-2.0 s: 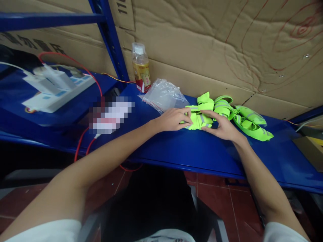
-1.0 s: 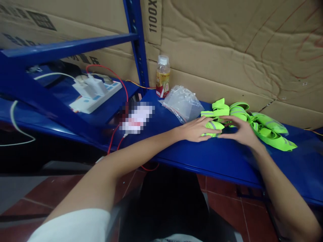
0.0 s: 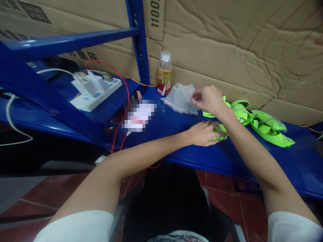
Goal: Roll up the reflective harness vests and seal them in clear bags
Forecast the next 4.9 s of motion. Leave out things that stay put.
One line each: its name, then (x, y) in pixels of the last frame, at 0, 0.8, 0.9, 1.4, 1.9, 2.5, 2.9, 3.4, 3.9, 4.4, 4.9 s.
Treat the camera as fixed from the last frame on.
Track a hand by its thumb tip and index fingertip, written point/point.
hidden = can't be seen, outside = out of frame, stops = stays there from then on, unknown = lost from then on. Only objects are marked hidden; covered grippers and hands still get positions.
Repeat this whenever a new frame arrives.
rolled neon reflective harness vest: (220, 132) (212, 115) (210, 111) (201, 107) (202, 109) (201, 106) (199, 101) (201, 102) (201, 103) (199, 103) (196, 98)
clear zip bag: (186, 97) (200, 102) (201, 101) (202, 100) (201, 101) (205, 99) (206, 95) (212, 92) (214, 86) (212, 88) (206, 83)
left hand: (219, 140)/(226, 135) (210, 121)/(219, 116) (208, 117)/(216, 111) (204, 108)/(206, 102) (205, 110)/(212, 105) (200, 112)/(204, 108) (201, 108)/(203, 105) (205, 97)/(206, 95) (204, 95)/(202, 94) (199, 94)/(199, 96) (193, 88)/(197, 91)
right hand: (193, 99)/(193, 100) (205, 105)/(206, 105) (206, 103)/(208, 103) (209, 106)/(207, 100) (210, 109)/(205, 106) (207, 105)/(204, 102) (205, 107)/(204, 98) (210, 102)/(209, 105) (209, 103)/(209, 102) (208, 105)/(205, 106) (208, 103)/(212, 89)

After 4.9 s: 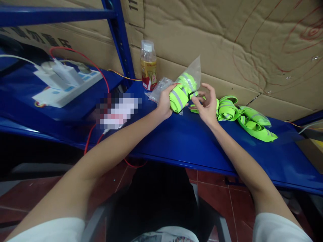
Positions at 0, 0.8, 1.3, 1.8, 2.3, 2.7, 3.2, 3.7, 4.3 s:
rolled neon reflective harness vest: (182, 93) (197, 101) (196, 112) (194, 117) (194, 115) (193, 114) (194, 114) (192, 112) (192, 109)
clear zip bag: (191, 76) (205, 77) (202, 86) (193, 97) (190, 96) (192, 97) (191, 98) stops
left hand: (178, 82)/(183, 85) (188, 99)/(197, 90) (188, 122)/(196, 104) (193, 121)/(193, 112) (186, 114)/(187, 115) (186, 111)/(196, 105) (193, 127)/(195, 113) (194, 123)/(194, 113) (196, 121)/(194, 112)
right hand: (193, 98)/(198, 83) (202, 99)/(206, 89) (199, 107)/(202, 99) (197, 109)/(196, 103) (195, 124)/(198, 107) (194, 123)/(191, 113) (194, 122)/(194, 113) (199, 117)/(197, 114) (198, 120)/(198, 112)

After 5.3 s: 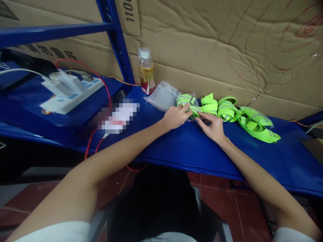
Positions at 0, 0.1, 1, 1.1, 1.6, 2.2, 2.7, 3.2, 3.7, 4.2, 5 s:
clear zip bag: (188, 104) (188, 104) (191, 106) (190, 106) (192, 104) (189, 107) (190, 107) (191, 109) (193, 110) (191, 109) (190, 106)
left hand: (188, 114)/(189, 114) (189, 116)/(189, 114) (188, 118)/(189, 112) (187, 118)/(189, 104) (186, 115)/(191, 104) (186, 118)/(188, 102) (186, 118)/(190, 102) (186, 116)/(192, 104) (190, 120)/(196, 103) (182, 116)/(194, 103) (180, 112)/(185, 104)
right hand: (197, 118)/(195, 112) (198, 118)/(196, 113) (196, 118)/(199, 111) (196, 119)/(198, 109) (192, 118)/(191, 106) (190, 118)/(193, 106) (192, 116)/(197, 103) (192, 118)/(197, 105) (194, 116)/(199, 103) (197, 121)/(195, 105) (193, 119)/(189, 110)

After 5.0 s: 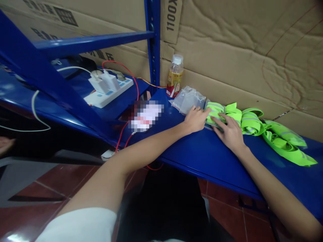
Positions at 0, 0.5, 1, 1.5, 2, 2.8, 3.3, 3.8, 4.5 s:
rolled neon reflective harness vest: (215, 112) (215, 113) (214, 114) (214, 114) (218, 114) (214, 113) (216, 136) (217, 132) (217, 132)
clear zip bag: (214, 114) (215, 114) (214, 115) (214, 116) (218, 115) (213, 111) (216, 133) (218, 130) (217, 130)
left hand: (203, 119)/(208, 111) (204, 117)/(210, 111) (205, 121)/(210, 121) (197, 125)/(204, 118) (203, 128)/(214, 103) (212, 99)/(209, 97) (228, 116)/(224, 117) (220, 109)/(217, 110) (219, 107)/(215, 111)
right hand: (215, 127)/(211, 118) (215, 126)/(214, 115) (212, 123)/(212, 113) (216, 132)/(217, 115) (231, 121)/(228, 112) (228, 135)/(221, 112) (228, 120)/(225, 116) (235, 115)/(228, 116) (235, 116)/(232, 116)

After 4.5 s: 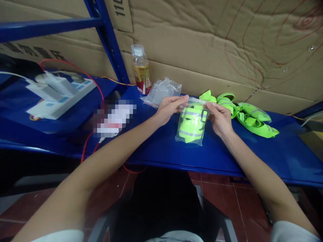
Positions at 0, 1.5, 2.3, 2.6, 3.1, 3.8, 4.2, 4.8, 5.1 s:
rolled neon reflective harness vest: (192, 122) (201, 137) (201, 135) (199, 138) (198, 139) (195, 141) (195, 140) (196, 137) (196, 137)
clear zip bag: (192, 120) (200, 135) (200, 134) (198, 136) (197, 137) (195, 139) (195, 138) (196, 136) (196, 136)
left hand: (189, 98)/(187, 102) (193, 116)/(192, 116) (196, 115)/(189, 117) (196, 114)/(189, 118) (197, 115)/(188, 119) (196, 113)/(189, 118) (197, 114)/(189, 117) stops
right hand: (206, 104)/(205, 104) (200, 109)/(200, 109) (201, 107)/(200, 109) (199, 108)/(198, 110) (197, 110)/(197, 111) (195, 113)/(196, 112) (196, 111)/(197, 112) stops

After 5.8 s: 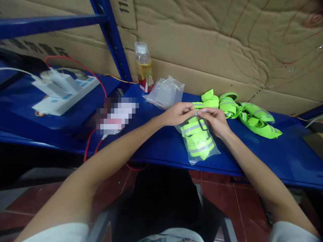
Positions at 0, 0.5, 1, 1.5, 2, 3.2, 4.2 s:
rolled neon reflective harness vest: (198, 138) (198, 138) (197, 136) (196, 74) (185, 104) (189, 97) (189, 97)
clear zip bag: (198, 137) (198, 137) (196, 134) (198, 72) (185, 105) (189, 98) (189, 98)
left hand: (198, 113)/(191, 117) (196, 111)/(183, 116) (184, 94)/(180, 105) (174, 103)/(171, 99) (174, 104)/(170, 99) (176, 102)/(175, 99) (176, 110)/(175, 103)
right hand: (196, 113)/(198, 112) (197, 113)/(198, 113) (197, 112)/(197, 112) (215, 70)/(216, 79) (188, 116)/(186, 104) (174, 121)/(163, 112) unknown

